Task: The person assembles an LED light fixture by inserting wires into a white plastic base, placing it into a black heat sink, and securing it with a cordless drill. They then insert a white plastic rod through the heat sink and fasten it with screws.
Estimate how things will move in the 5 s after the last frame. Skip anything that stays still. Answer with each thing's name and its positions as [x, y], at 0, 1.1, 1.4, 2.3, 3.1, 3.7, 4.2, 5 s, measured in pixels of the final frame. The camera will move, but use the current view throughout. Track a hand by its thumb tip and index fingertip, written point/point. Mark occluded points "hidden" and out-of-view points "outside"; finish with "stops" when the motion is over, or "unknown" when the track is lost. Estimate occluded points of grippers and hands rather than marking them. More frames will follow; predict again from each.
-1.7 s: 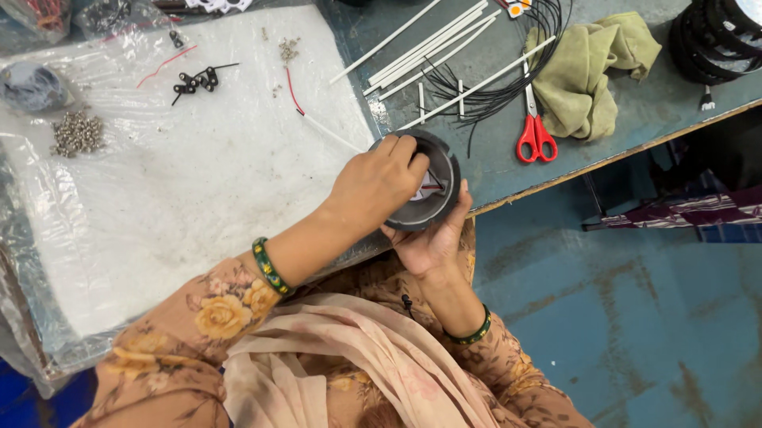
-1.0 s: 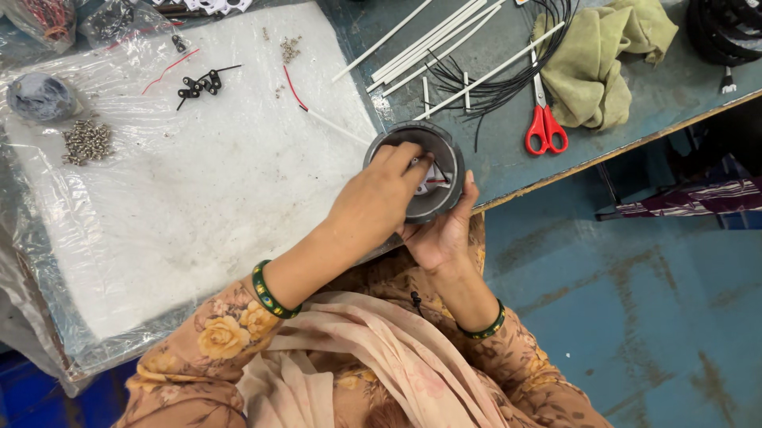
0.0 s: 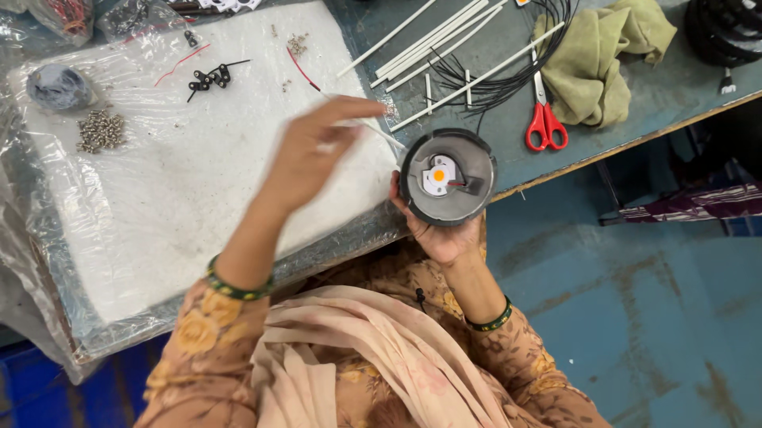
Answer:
black finned heat sink with LED and sleeved wire: [448, 177] [434, 209] [425, 219] [391, 184] [391, 164] [379, 169] [379, 168] [393, 177]
left hand: [357, 132]/[378, 115] [275, 90]/[279, 100] [259, 92]/[264, 99] [388, 209]/[401, 174] [381, 182]/[384, 165] [366, 189]/[377, 137] [368, 189]/[384, 151] [387, 192]/[402, 170]
right hand: [477, 177]/[419, 162] [455, 200]/[394, 184] [449, 210]/[383, 192] [450, 180]/[390, 178] [444, 170]/[388, 171] [441, 171]/[382, 170] [442, 168]/[382, 167] [447, 176]/[390, 176]

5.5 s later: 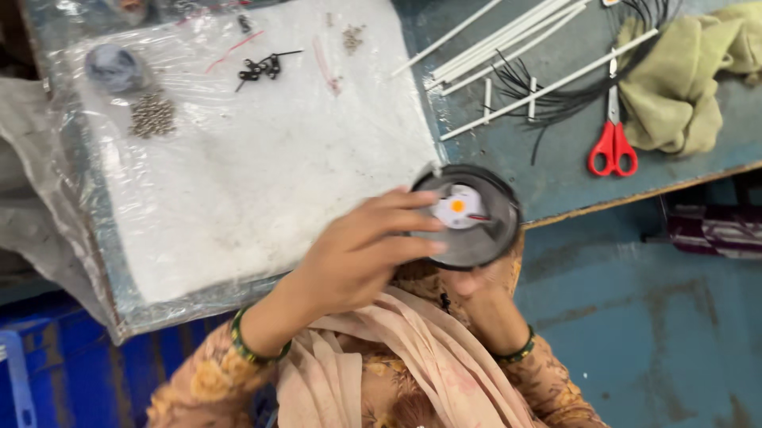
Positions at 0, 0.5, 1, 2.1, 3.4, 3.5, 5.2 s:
black finned heat sink with LED and sleeved wire: [464, 216] [351, 176] [348, 166] [358, 169] [354, 170] [354, 171] [322, 135]
small black cable clamp: hidden hidden hidden [251, 64] [344, 197] [343, 198] hidden
left hand: [380, 250]/[421, 243] [321, 206]/[301, 149] [357, 197]/[324, 126] [254, 74]/[247, 58] [336, 206]/[345, 185] [335, 206]/[345, 186] [330, 166]/[329, 156]
right hand: [515, 208]/[477, 186] [350, 224]/[336, 171] [341, 211]/[342, 154] [355, 220]/[357, 177] [347, 224]/[350, 179] [346, 225]/[349, 177] outside

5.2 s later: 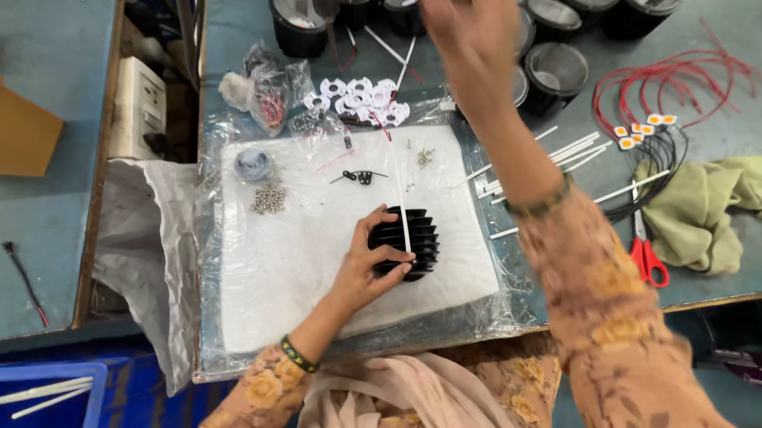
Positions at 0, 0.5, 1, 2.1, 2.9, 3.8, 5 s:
black finned heat sink with LED and sleeved wire: [402, 243] [387, 255] [399, 271] [414, 262] stops
green electric screwdriver: hidden hidden hidden [588, 247] [577, 245] [525, 245] [617, 231]
left hand: [405, 269]/[407, 261] [391, 281]/[386, 274] [397, 291]/[390, 284] [420, 287]/[419, 280] [419, 289]/[419, 281] [418, 288]/[418, 278] [425, 298]/[414, 267]

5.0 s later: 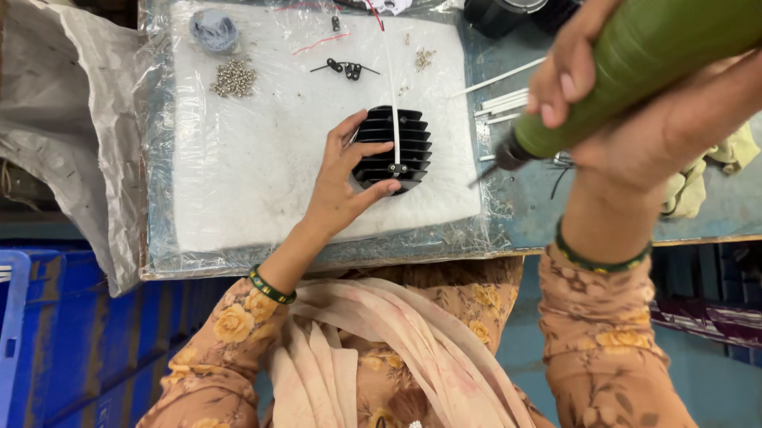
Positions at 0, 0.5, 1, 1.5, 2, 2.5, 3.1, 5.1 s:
black finned heat sink with LED and sleeved wire: [391, 150] [406, 150] [435, 149] [439, 140] [438, 136] [438, 127] [438, 127] [451, 149]
green electric screwdriver: [637, 62] [718, 104] outside [759, 143] [694, 102] [665, 91] [645, 90] [577, 109]
small black cable clamp: [398, 169] [407, 167] [434, 171] [450, 157] [449, 160] [454, 152] [454, 153] [458, 164]
left hand: [399, 186]/[392, 151] [411, 195]/[402, 146] [446, 194]/[428, 127] [447, 195]/[435, 115] [440, 186]/[452, 154] [450, 163]/[435, 152] [452, 165]/[440, 142] [454, 169]/[442, 164]
right hand: outside/[589, 44] outside/[661, 110] outside outside outside/[714, 67] [723, 61]/[687, 68] [667, 84]/[668, 98] [737, 96]/[584, 87]

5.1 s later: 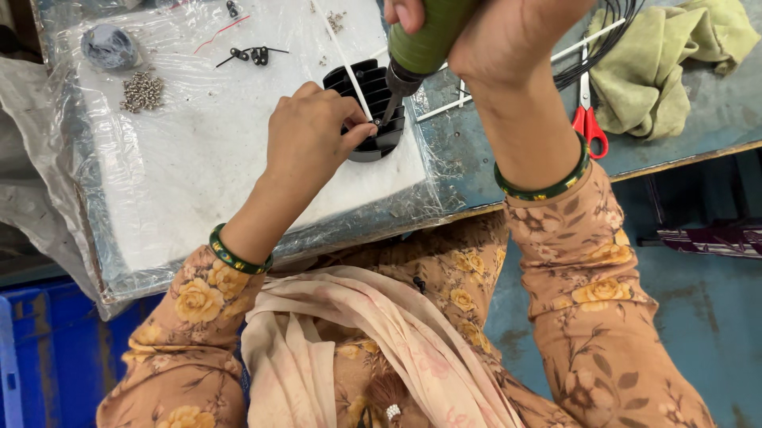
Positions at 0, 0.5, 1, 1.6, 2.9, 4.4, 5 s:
green electric screwdriver: [429, 30] [419, 19] [419, 21] [419, 24] outside hidden [383, 5]

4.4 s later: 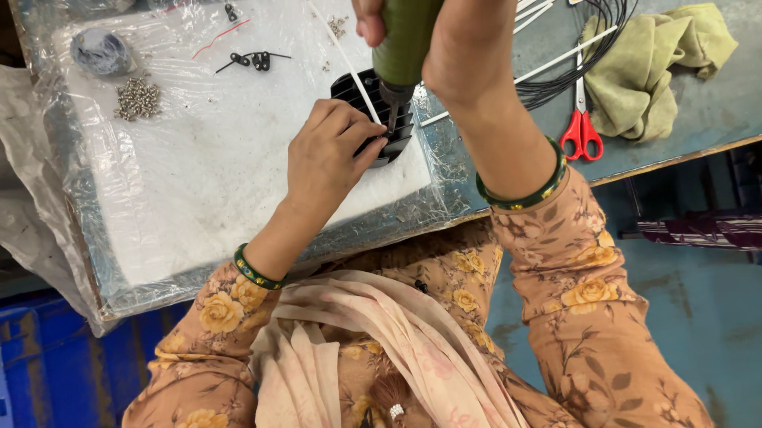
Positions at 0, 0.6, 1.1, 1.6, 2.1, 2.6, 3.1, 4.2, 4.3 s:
black finned heat sink with LED and sleeved wire: [371, 117] [370, 113] [370, 112] [369, 111] [369, 101] [369, 102] [367, 104] [370, 114] [370, 114]
green electric screwdriver: hidden [435, 20] [465, 13] outside outside outside outside [437, 33] [436, 34]

